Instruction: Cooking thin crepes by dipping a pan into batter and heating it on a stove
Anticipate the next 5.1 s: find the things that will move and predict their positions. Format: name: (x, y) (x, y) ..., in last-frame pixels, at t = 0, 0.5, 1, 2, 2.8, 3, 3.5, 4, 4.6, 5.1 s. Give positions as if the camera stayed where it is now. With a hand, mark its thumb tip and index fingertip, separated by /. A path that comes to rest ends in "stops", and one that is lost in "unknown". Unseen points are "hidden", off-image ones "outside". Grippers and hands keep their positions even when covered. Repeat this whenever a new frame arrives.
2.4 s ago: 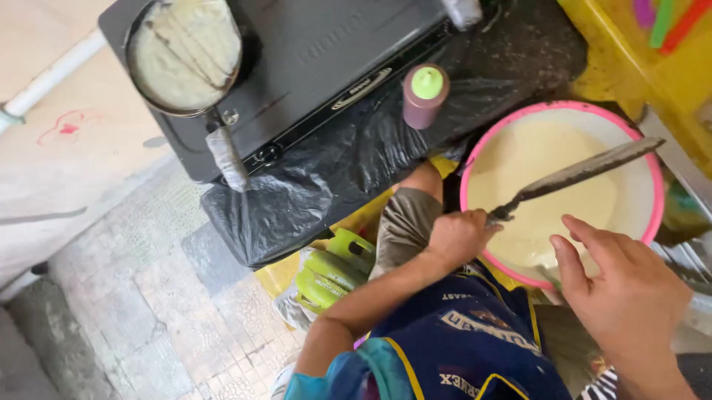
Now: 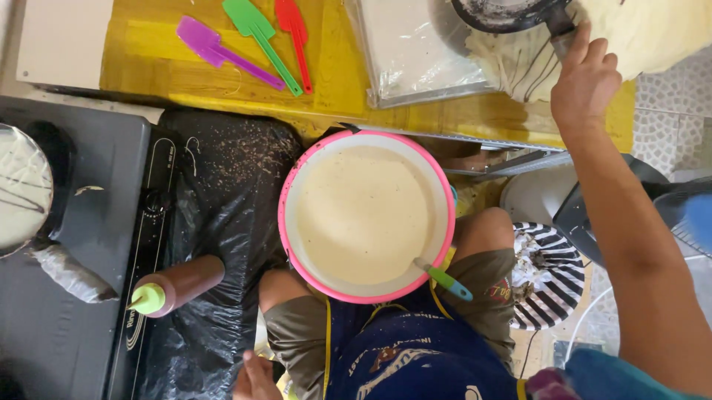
black frying pan with wrapped handle: (506, 9) (490, 19) (378, 135) (136, 386) (336, 288) (319, 286) (282, 290) outside (290, 236) (374, 241)
chocolate squeeze bottle with green cap: (178, 284) (178, 284) (178, 284) (206, 288) (432, 307) (392, 286) (363, 322) (178, 276) stops
left hand: (247, 355)/(270, 365) (325, 329)/(320, 337) (358, 321)/(354, 312) outside (356, 358)/(352, 370) (347, 361)/(344, 372) (325, 365)/(324, 377) outside (333, 349)/(329, 354) (381, 358)/(375, 367)
right hand: (569, 75)/(591, 20) (618, 31)/(604, 7) unknown

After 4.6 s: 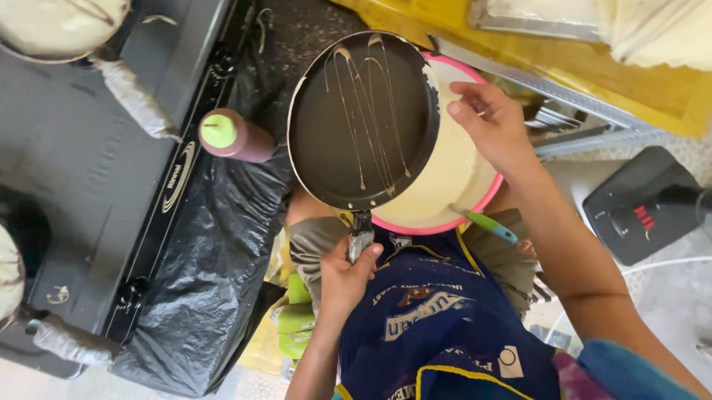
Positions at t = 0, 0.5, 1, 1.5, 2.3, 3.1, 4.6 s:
black frying pan with wrapped handle: (364, 120) (440, 149) (414, 160) (383, 160) (394, 131) (434, 122) (432, 144)
ladle with green handle: (478, 220) (478, 220) (478, 220) (499, 167) (482, 153) (481, 172) (538, 142)
left hand: (378, 246)/(369, 252) (420, 266)/(411, 274) (403, 259)/(387, 266) (366, 244)/(339, 254) (376, 198)/(371, 218) (414, 201)/(421, 218) (400, 228)/(382, 235)
right hand: (452, 106)/(458, 86) (583, 215)/(590, 221) (537, 208)/(543, 193) (534, 182)/(531, 179) (558, 192)/(547, 166) (559, 216)/(549, 193) (582, 200)/(589, 174)

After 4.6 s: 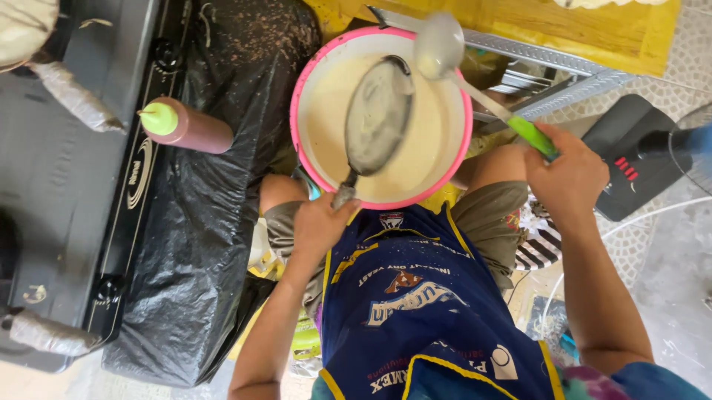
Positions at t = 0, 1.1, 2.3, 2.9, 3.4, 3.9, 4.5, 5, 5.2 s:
black frying pan with wrapped handle: (50, 333) (50, 333) outside outside outside (391, 30) (31, 237) (185, 216) (288, 180)
black frying pan with wrapped handle: (378, 116) (361, 118) outside outside hidden hidden outside stops
chocolate squeeze bottle with green cap: (186, 126) (186, 126) (186, 126) (186, 126) (186, 126) (186, 126) (186, 126) (231, 86) (356, 157)
ladle with green handle: (484, 100) (437, 184) (455, 186) stops
left hand: (358, 202)/(344, 212) (340, 206)/(323, 206) (38, 325)/(72, 317) outside unknown
right hand: (531, 150)/(536, 124) (450, 198)/(447, 179) (19, 296)/outside (510, 110)/(488, 98) (614, 4)/outside unknown

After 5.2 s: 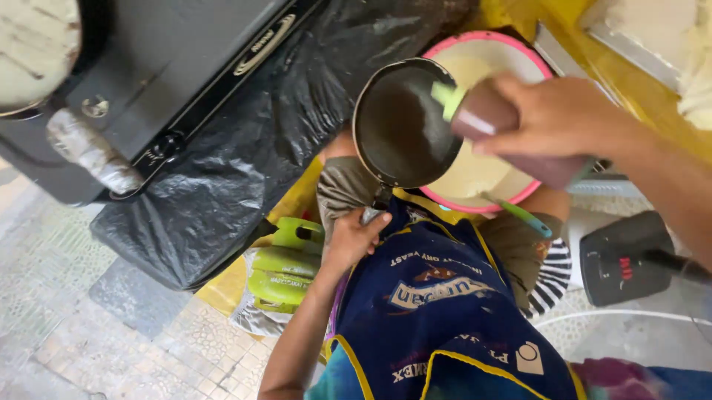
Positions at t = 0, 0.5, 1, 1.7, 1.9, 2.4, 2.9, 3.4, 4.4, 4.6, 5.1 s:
black frying pan with wrapped handle: (408, 122) (481, 134) (262, 38) (472, 99) (530, 149) (457, 94) (470, 56) (633, 244) (657, 150) (490, 56) (457, 82)
chocolate squeeze bottle with green cap: (514, 131) (565, 164) (450, 47) (357, 20) stops
ladle with green handle: (515, 212) (515, 212) (515, 212) (515, 212) (515, 212) (515, 212) (515, 212) (515, 212) (515, 212) (515, 212) (504, 197)
red silicone spatula: outside outside outside outside outside outside (595, 125) (632, 287) (594, 69) (585, 15) hidden
left hand: (388, 216)/(373, 230) (439, 215)/(422, 226) (335, 195)/(326, 212) (424, 222)/(414, 228) (461, 237)/(449, 240) (428, 195)/(417, 208) (440, 154)/(429, 163) (566, 274)/(537, 270) (539, 238)/(529, 235) (460, 186)/(445, 181) (420, 173)/(407, 187)
right hand: (478, 139)/(498, 87) (532, 182)/(550, 137) (427, 74)/(464, 8) (657, 107)/(652, 110) (651, 235)/(651, 221) (579, 53)/(578, 33) (610, 7)/(606, 16) (622, 308)/(631, 300) (618, 198)/(636, 177) (580, 70)/(588, 37) (514, 208)/(516, 202)

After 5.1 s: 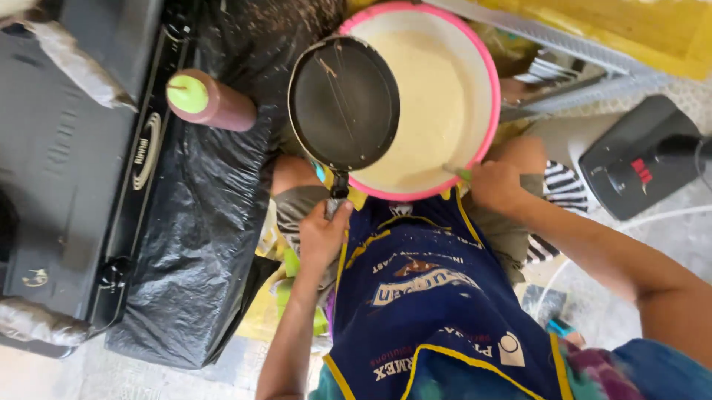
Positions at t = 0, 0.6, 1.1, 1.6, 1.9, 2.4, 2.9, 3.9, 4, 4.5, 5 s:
black frying pan with wrapped handle: (344, 103) (379, 105) (380, 85) (381, 68) (417, 59) (454, 113) (470, 111) (416, 108) (408, 113) (428, 113) (439, 133)
ladle with green handle: (461, 173) (514, 118) (466, 101) (464, 76) (470, 114) (486, 99) (516, 84) (519, 95) (505, 111) (515, 106) (473, 164)
left hand: (348, 204)/(342, 221) (343, 181)/(319, 188) (351, 156)/(349, 176) (373, 173)/(381, 184) (393, 145)/(399, 165) (404, 184)/(394, 199) (409, 196)/(403, 211) (378, 191)/(363, 203) (366, 191)/(340, 210) (369, 197)/(344, 202) (347, 198)/(338, 181)
right hand: (475, 180)/(477, 172) (585, 139)/(578, 115) (537, 140)/(530, 107) (545, 134)/(538, 100) (539, 160)/(537, 136) (539, 154)/(546, 124) (568, 151)/(577, 116) (561, 153)/(569, 122) (551, 159)/(556, 132) (550, 166)/(559, 136) (501, 185)/(489, 170)

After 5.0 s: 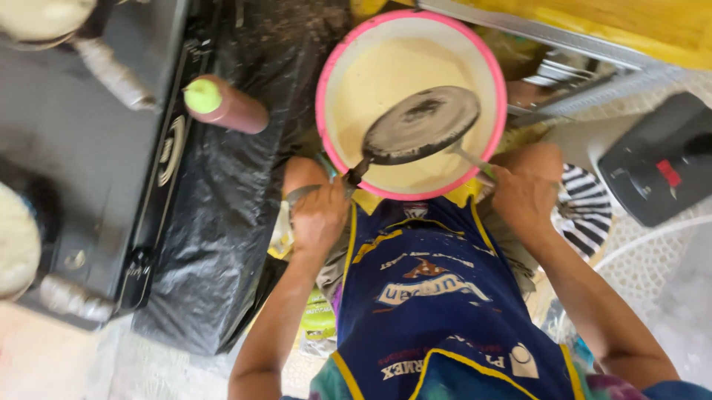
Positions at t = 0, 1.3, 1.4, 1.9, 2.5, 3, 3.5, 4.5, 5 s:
black frying pan with wrapped handle: (42, 13) outside outside outside outside outside (131, 28) (323, 145) (397, 131)
black frying pan with wrapped handle: (422, 124) (212, 8) (92, 12) outside outside outside outside hidden hidden
chocolate squeeze bottle with green cap: (226, 106) (226, 106) (226, 106) (226, 106) (226, 106) (226, 106) (270, 117) (385, 147) (466, 133)
left hand: (344, 192)/(336, 176) (252, 133)/(271, 150) (173, 99)/(198, 113) (93, 48)/(131, 57) (297, 215)/(306, 239) (344, 182)/(344, 197) (361, 182)/(339, 160) (337, 235)/(337, 254) (382, 216)/(376, 236)
right hand: (503, 184)/(491, 169) outside outside (480, 39)/(433, 45) outside outside (346, 146)/(315, 177) (367, 176)/(373, 111) (452, 167)/(470, 125)

